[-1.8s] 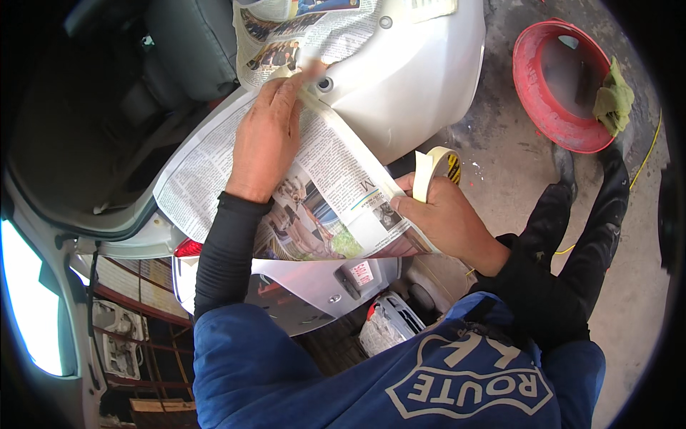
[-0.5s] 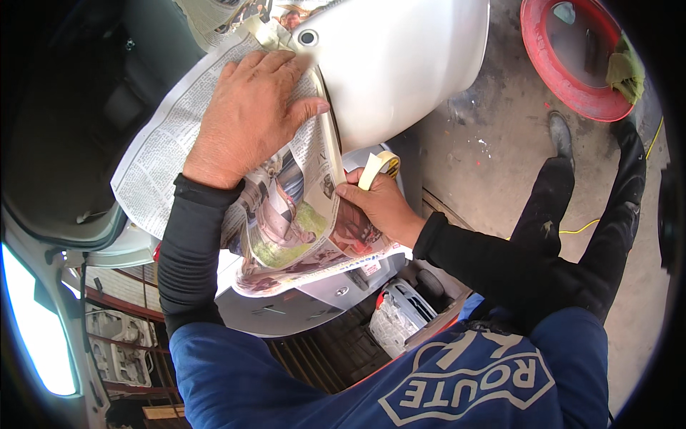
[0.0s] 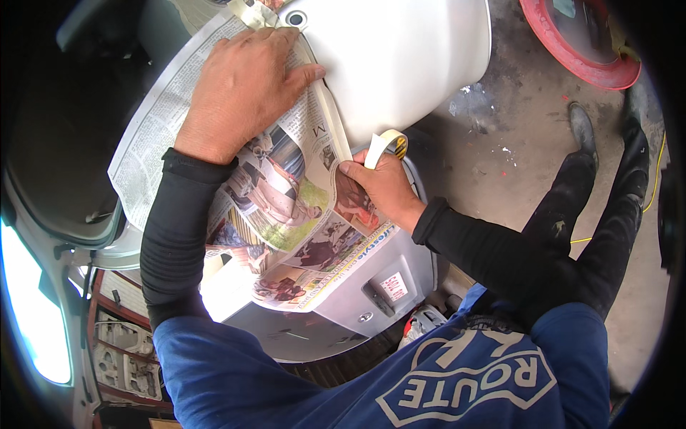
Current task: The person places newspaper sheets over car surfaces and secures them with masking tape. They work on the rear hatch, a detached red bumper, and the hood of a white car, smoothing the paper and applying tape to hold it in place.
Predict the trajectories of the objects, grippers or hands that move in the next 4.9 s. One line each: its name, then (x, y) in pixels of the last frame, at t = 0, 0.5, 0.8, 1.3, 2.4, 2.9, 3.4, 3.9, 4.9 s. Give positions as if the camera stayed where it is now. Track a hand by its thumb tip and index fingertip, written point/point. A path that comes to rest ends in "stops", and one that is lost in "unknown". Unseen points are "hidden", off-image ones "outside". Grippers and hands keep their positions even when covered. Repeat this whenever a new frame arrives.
masking tape roll: (387, 147) (416, 169) (398, 157) (384, 146) (423, 134) (427, 124) (191, 318) (227, 264) (171, 242)
newspaper sheet with taped edge: (273, 182) (278, 190) (278, 191) (273, 180) (272, 175) (272, 175) (290, 217) (307, 168) (226, 121)
left hand: (314, 71)/(293, 29) (312, 65)/(304, 30) (309, 69)/(308, 43) (320, 96)/(325, 70) (431, 280)/(439, 275) (397, 236)/(392, 218) (375, 239)/(356, 216) (389, 161)/(384, 150) (318, 133)/(324, 125)
right hand: (344, 166)/(347, 172) (370, 191)/(364, 195) (358, 177)/(354, 181) (345, 166)/(344, 173) (368, 140)/(373, 137) (375, 136)/(376, 118) (239, 285)/(206, 276) (261, 258)/(258, 246) (196, 219)/(178, 207)

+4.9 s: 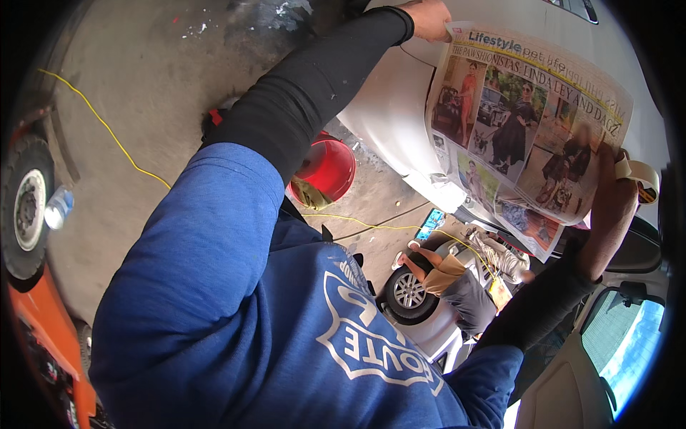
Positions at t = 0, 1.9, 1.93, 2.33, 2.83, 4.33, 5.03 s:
masking tape roll: (639, 180) (445, 192) (450, 190) (465, 182) (470, 246) (468, 212) (486, 157)
newspaper sheet with taped edge: (514, 139) (473, 120) stops
left hand: (450, 36)/(442, 31) (257, 147)/(252, 145) (262, 155)/(256, 153) (378, 193)/(374, 187) (468, 247)/(473, 239) (481, 183)/(483, 179) (492, 155)/(492, 149)
right hand: (600, 150)/(607, 155) (444, 181)/(443, 174) (450, 179)/(448, 172) (468, 170)/(462, 168) (461, 259)/(450, 253) (470, 205)/(468, 203) (478, 155)/(477, 152)

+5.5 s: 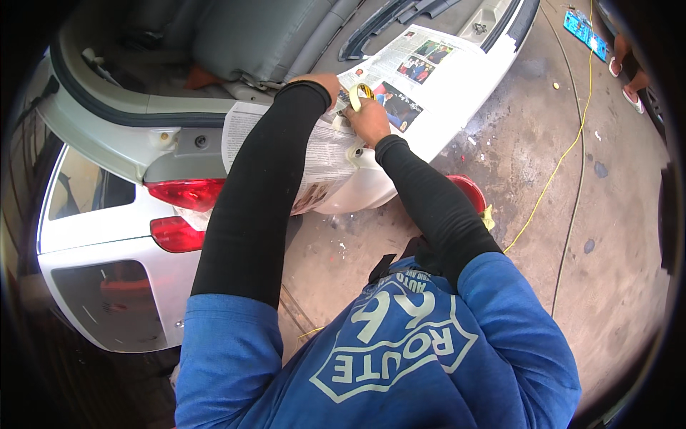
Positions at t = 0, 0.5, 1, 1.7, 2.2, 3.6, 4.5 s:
masking tape roll: (361, 95) (453, 142) (558, 303) (523, 289) (465, 228) (252, 311) (234, 335)
left hand: (326, 97)/(323, 96) (385, 297)/(379, 294) (359, 278)/(361, 275) (372, 320)/(375, 320) (374, 351)/(375, 347) (287, 341)/(293, 342) (244, 361)/(246, 360)
right hand: (343, 113)/(351, 107) (437, 159)/(445, 164) (536, 305)/(536, 311) (499, 291)/(502, 299) (465, 244)/(468, 242) (257, 317)/(260, 314) (237, 338)/(239, 337)

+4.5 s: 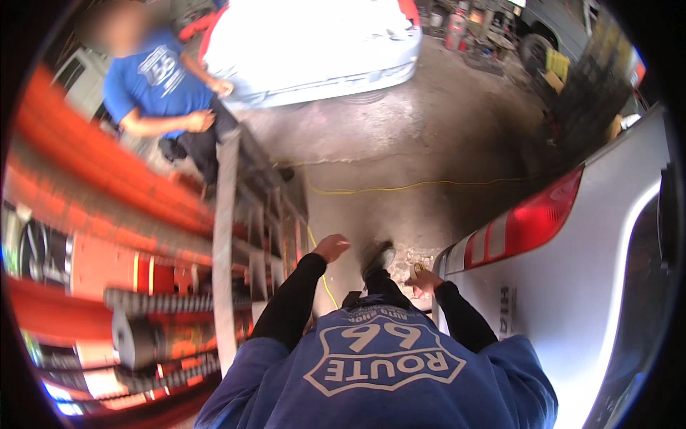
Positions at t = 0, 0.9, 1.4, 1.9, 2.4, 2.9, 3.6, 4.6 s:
masking tape roll: (419, 271) (495, 187) (502, 133) (503, 97) (498, 93) (485, 93) (513, 100) (580, 118)
folded newspaper stack: hidden outside outside outside outside (463, 3) (454, 53) (539, 77)
left hand: (346, 248)/(345, 247) (384, 93)/(381, 96) outside outside outside (450, 8)/(448, 10) (442, 51)/(438, 51) (530, 73)/(528, 73)
right hand: (409, 288)/(409, 289) (477, 189)/(482, 193) (496, 130)/(498, 135) (491, 91)/(492, 98) (492, 89)/(487, 92) (476, 86)/(474, 89) (507, 94)/(507, 97) (575, 113)/(575, 114)

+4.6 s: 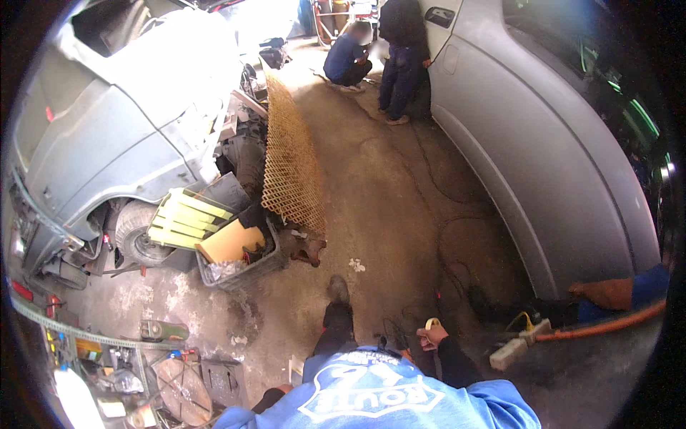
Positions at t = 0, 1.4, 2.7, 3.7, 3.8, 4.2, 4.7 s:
masking tape roll: (433, 326) (370, 98) (330, 42) (376, 16) (379, 14) (410, 14) (439, 20)
folded newspaper stack: (295, 370) (296, 137) (284, 56) (373, 17) (378, 16) (414, 19) (436, 24)
left hand: (293, 390)/(293, 392) (294, 140)/(295, 143) (279, 56)/(277, 59) (367, 16)/(368, 18) (373, 15)/(374, 17) (408, 15)/(409, 17) outside
right hand: (417, 331)/(423, 335) (363, 101)/(368, 104) (323, 42)/(325, 44) (369, 15)/(371, 17) (374, 13)/(376, 15) (403, 14)/(408, 15) (434, 19)/(435, 20)

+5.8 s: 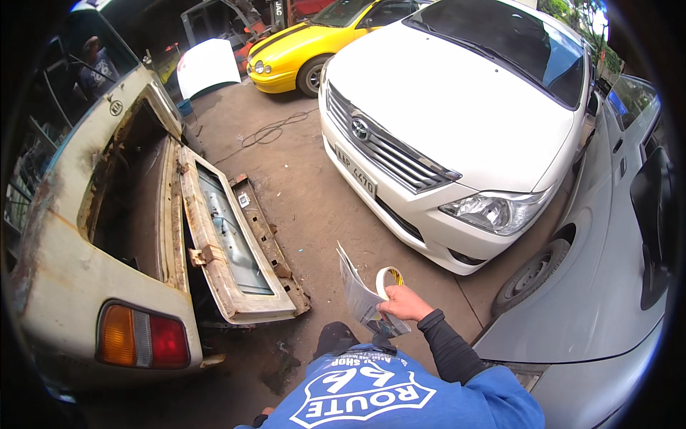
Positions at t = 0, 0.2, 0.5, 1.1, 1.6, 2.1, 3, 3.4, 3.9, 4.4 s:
masking tape roll: (390, 281) (365, 215) (373, 106) (387, 59) (399, 37) (405, 51) (413, 51) (419, 52) (417, 40) (413, 41)
folded newspaper stack: (364, 295) (343, 252) (346, 142) (400, 65) (400, 65) (393, 69) (402, 67) (407, 69) (401, 56) (386, 57)
left hand: (290, 385)/(289, 386) (299, 354)/(300, 356) (286, 267)/(287, 271) (276, 211)/(277, 215) (262, 160)/(263, 164) (252, 153)/(253, 158) (259, 111)/(257, 113) (282, 91)/(282, 93) (323, 82)/(321, 83) (360, 73)/(359, 75)
right hand: (381, 307)/(385, 308) (356, 237)/(358, 239) (363, 112)/(360, 113) (381, 63)/(384, 66) (394, 44)/(400, 43) (398, 56)/(409, 54) (407, 53)/(415, 55) (414, 54)/(420, 55) (412, 41)/(417, 44) (406, 42)/(409, 45)

